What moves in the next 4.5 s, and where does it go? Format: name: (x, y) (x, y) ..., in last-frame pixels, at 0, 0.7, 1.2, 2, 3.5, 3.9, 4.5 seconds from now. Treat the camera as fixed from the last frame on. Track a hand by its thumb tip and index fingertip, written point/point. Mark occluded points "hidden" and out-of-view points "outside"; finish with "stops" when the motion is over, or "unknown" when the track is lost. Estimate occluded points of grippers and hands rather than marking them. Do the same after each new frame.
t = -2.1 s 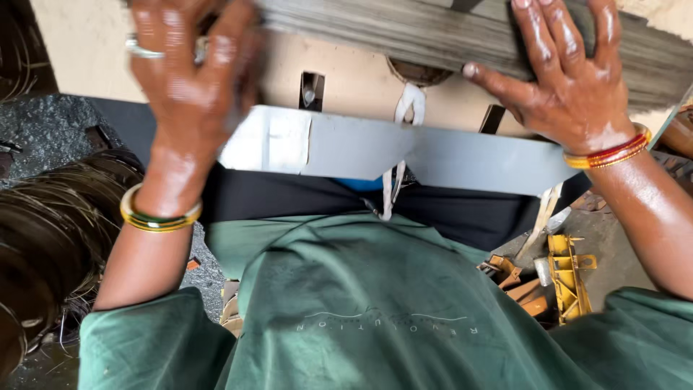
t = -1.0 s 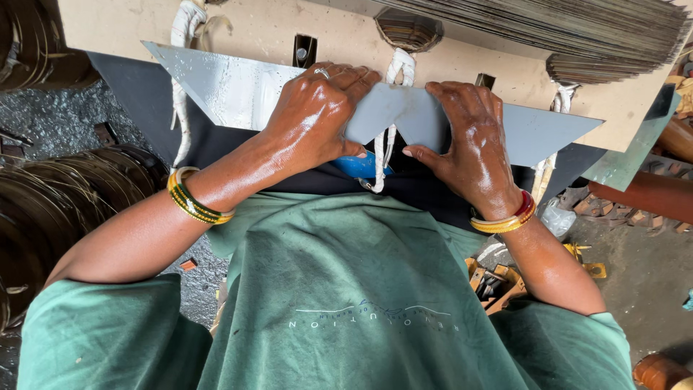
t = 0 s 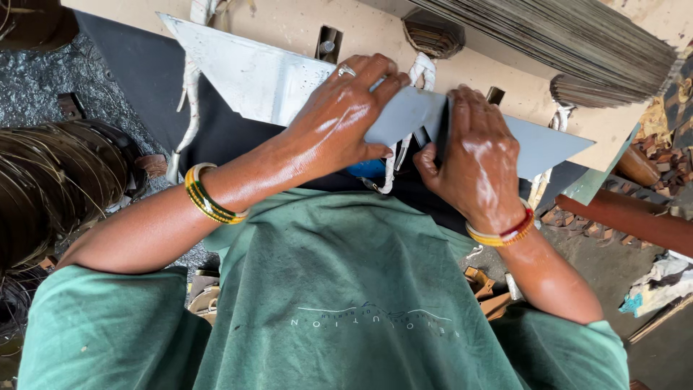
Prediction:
grey notched steel lamination sheet: (403, 110) (406, 107) (404, 106) (413, 105) hidden (378, 26) outside
left hand: (388, 153)/(406, 74) (381, 140)/(393, 69) (386, 143)/(393, 68) (269, 57)/(288, 43) unknown
right hand: (433, 143)/(459, 93) (422, 144)/(452, 95) (426, 143)/(453, 95) (465, 132)/(481, 132) (504, 79)/(505, 72) (491, 83)/(477, 77) (491, 65)/(508, 58)

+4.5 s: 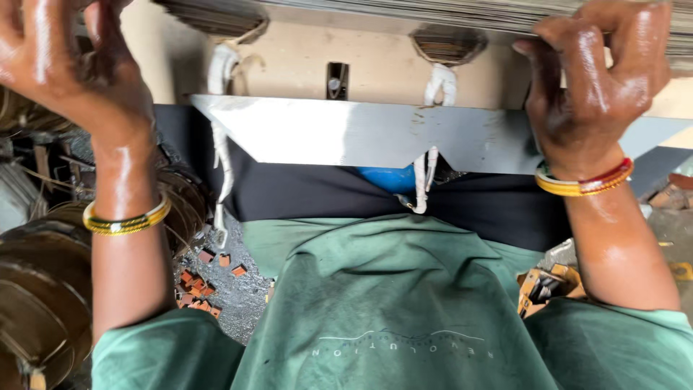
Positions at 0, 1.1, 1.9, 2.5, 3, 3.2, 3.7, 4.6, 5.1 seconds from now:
black-handled knife: hidden hidden (654, 69) (637, 86) (656, 54) (639, 70) (618, 87) hidden hidden
left hand: (111, 26)/(102, 8) (426, 25)/(433, 17) (449, 40)/(443, 21) (438, 22)/(444, 14) (436, 32)/(439, 19) (439, 28)/(441, 17) (467, 31)/(445, 19) (398, 19)/outside unknown
right hand: (535, 63)/(556, 53) (580, 15)/(589, 5) (605, 77)/(611, 73) (613, 85)/(623, 89) (616, 67)/(607, 75) (613, 73)/(595, 88) (599, 85)/(583, 103) unknown

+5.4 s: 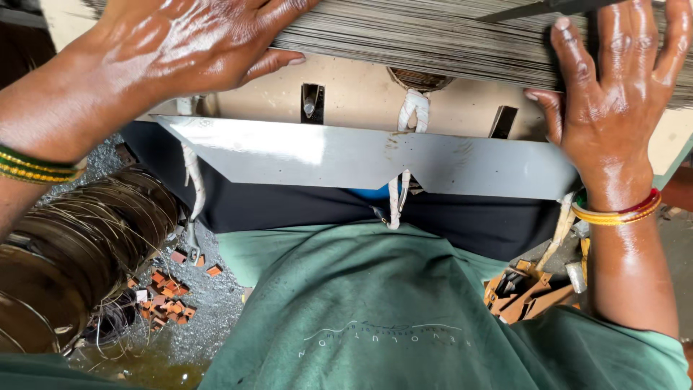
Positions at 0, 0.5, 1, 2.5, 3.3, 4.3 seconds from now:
right hand: (538, 98)/(562, 35) (545, 111)/(560, 68) (538, 100)/(572, 33) (425, 180)/(450, 122) (430, 177)/(452, 129) (429, 172)/(445, 125)

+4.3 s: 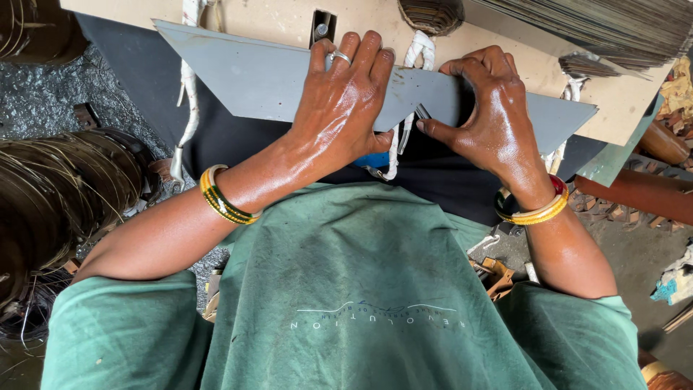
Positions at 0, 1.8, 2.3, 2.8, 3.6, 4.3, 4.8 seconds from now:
grey notched steel lamination sheet: (409, 89) (473, 52) (480, 43) (445, 23) (461, 79) (459, 55) (460, 53)
left hand: (388, 140)/(381, 55) (439, 49)/(467, 30) (466, 26)/(491, 4) (439, 2)/outside (436, 65)/(432, 70) (407, 77)/(418, 66) (431, 68)/(438, 57)

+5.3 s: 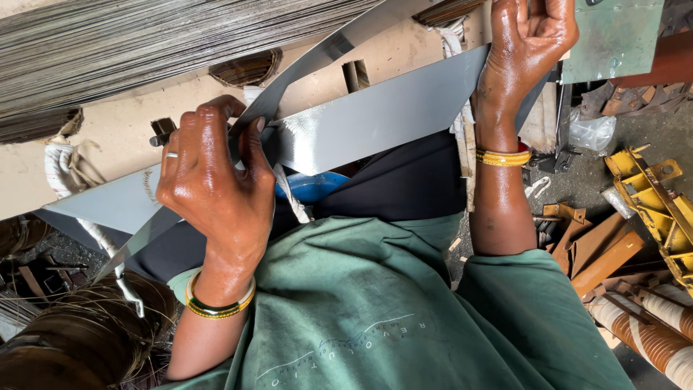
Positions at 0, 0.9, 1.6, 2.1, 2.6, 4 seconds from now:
grey notched steel lamination sheet: (273, 93) (276, 94) (269, 92) (274, 91) (272, 88) (318, 111)
left hand: (246, 126)/(235, 115) (252, 124)/(243, 114) (245, 120)/(236, 114) (245, 123)/(236, 108) (246, 126)/(236, 101) (249, 111)/(258, 109)

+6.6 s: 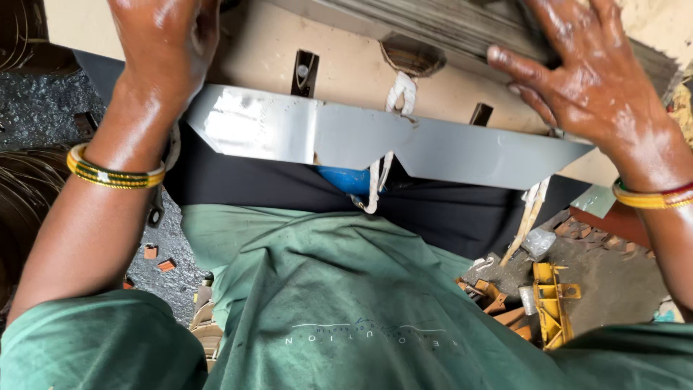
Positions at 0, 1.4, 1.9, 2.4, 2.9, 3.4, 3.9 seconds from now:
grey notched steel lamination sheet: (390, 132) (390, 132) (398, 116) (389, 113) (390, 113) (395, 115) (402, 113)
right hand: (512, 91)/(488, 55) (457, 113)/(468, 70) (412, 183)/(448, 116) (401, 175)/(439, 111) (402, 173)/(437, 110) (413, 158)/(436, 110) (414, 155)/(434, 106)

